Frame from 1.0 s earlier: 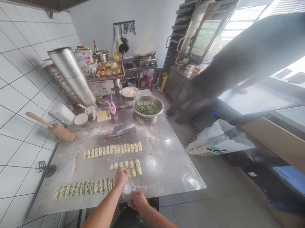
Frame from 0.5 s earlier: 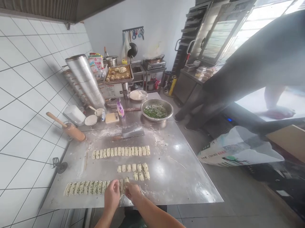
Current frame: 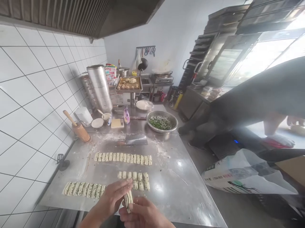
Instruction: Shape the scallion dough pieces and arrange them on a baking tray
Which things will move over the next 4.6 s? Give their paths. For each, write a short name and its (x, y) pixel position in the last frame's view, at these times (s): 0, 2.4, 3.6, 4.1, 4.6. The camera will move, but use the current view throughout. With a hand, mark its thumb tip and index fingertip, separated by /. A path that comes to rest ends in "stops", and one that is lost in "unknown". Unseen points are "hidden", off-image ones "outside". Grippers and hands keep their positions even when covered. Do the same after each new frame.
scallion dough piece: (128, 200) (130, 184) stops
scallion dough piece: hidden (118, 189) (133, 217) (122, 184) (124, 182)
left hand: (125, 194)/(133, 184) (111, 191)/(116, 181) (121, 201)/(129, 207) (125, 183)/(123, 181) (122, 180)/(122, 181)

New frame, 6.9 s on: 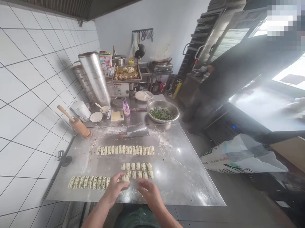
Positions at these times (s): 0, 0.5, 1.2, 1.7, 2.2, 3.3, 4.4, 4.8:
scallion dough piece: (125, 179) (123, 173) stops
scallion dough piece: (108, 182) (109, 182) (109, 181) (131, 206) (157, 216) (151, 198) (153, 185) (153, 185)
scallion dough piece: (104, 183) (104, 183) (104, 183) (104, 183) (104, 183) (104, 183) (104, 183) (112, 188)
left hand: (129, 180)/(127, 177) (125, 174)/(122, 172) (105, 178)/(106, 175) (128, 200)/(135, 191) (167, 221)/(169, 225) (157, 201)/(153, 197) (133, 183)/(133, 182) (116, 187)/(118, 182)

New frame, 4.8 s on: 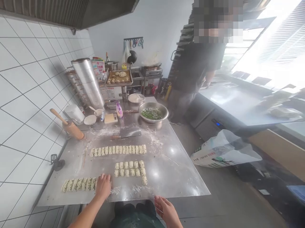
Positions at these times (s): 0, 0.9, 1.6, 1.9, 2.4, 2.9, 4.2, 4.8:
scallion dough piece: (110, 187) (131, 202) (133, 204) (136, 214) (131, 184) (137, 181) stops
scallion dough piece: (94, 184) (94, 184) (94, 184) (94, 184) (94, 184) (94, 184) (129, 205) (133, 207)
left hand: (109, 184)/(111, 180) (123, 209)/(133, 198) (132, 213)/(135, 204) (134, 206)/(136, 201) (136, 187)/(132, 182) (138, 180)/(135, 179) (125, 208)/(136, 195) (131, 221)/(135, 211)
right hand: (155, 195)/(155, 198) (132, 224)/outside (141, 211)/(131, 208) outside/(132, 223) (166, 194)/(163, 196) (170, 197)/(167, 198) (131, 227)/outside (142, 221)/(132, 222)

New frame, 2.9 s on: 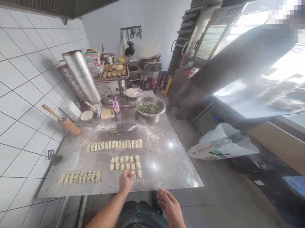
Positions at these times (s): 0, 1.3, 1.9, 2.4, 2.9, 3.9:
scallion dough piece: (98, 177) (116, 204) (121, 204) (122, 188) (128, 174) (127, 175)
scallion dough piece: (93, 177) (93, 177) (93, 177) (93, 177) (93, 177) (119, 185)
left hand: (133, 174)/(130, 173) (110, 201)/(120, 188) (113, 213)/(120, 204) (125, 190)/(125, 183) (129, 174)/(127, 173) (119, 181)/(117, 179)
right hand: (161, 190)/(159, 191) (110, 220)/(106, 225) (125, 213)/(116, 214) (131, 192)/(129, 194) (156, 192)/(154, 195) (117, 198)/(119, 185)

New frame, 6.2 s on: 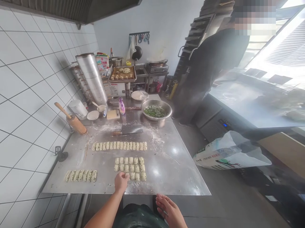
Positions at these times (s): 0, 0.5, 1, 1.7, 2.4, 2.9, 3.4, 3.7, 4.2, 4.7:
scallion dough piece: (94, 176) (106, 181) (129, 189) (128, 200) (130, 211) (120, 176) stops
scallion dough piece: (89, 175) (89, 175) (89, 175) (89, 175) (89, 175) (89, 175) (89, 175) (97, 180) (122, 192) (121, 212)
left hand: (129, 175)/(127, 175) (96, 176)/(98, 172) (128, 185)/(131, 179) (131, 191)/(135, 193) (133, 208)/(135, 200) (121, 176)/(119, 173) (112, 170)/(111, 171) (93, 175)/(94, 172) (123, 186)/(125, 182) (122, 203)/(133, 193)
right hand: (159, 194)/(157, 195) (156, 192)/(155, 194) (127, 195)/(124, 197) (126, 211)/(125, 207) (137, 219)/(127, 215) (150, 195)/(149, 196) unknown

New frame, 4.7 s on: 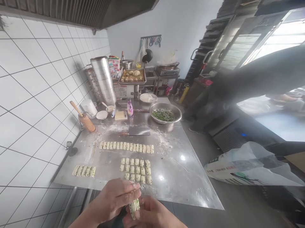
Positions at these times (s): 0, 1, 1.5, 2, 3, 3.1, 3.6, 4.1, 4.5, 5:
scallion dough piece: (134, 205) (135, 202) (120, 177) (122, 175) stops
scallion dough piece: (92, 172) (92, 172) (92, 172) (92, 172) (134, 193) (135, 199) (138, 198) (140, 203) (143, 187) (153, 189)
left hand: (129, 201)/(142, 192) (129, 188)/(134, 189) (122, 177)/(119, 174) (119, 171)/(117, 171) (130, 191)/(140, 182) (128, 196)/(142, 188) (136, 187)/(143, 185) (134, 196)/(142, 197) (145, 191)/(144, 184) (151, 189)/(149, 188)
right hand: (134, 215)/(127, 218) (142, 216)/(132, 208) (149, 183)/(147, 184) (156, 193)/(155, 197) (131, 197)/(129, 200) (134, 203)/(128, 205) (138, 212)/(134, 210) (146, 218)/(137, 212) (152, 194)/(149, 195) (187, 212)/(184, 211)

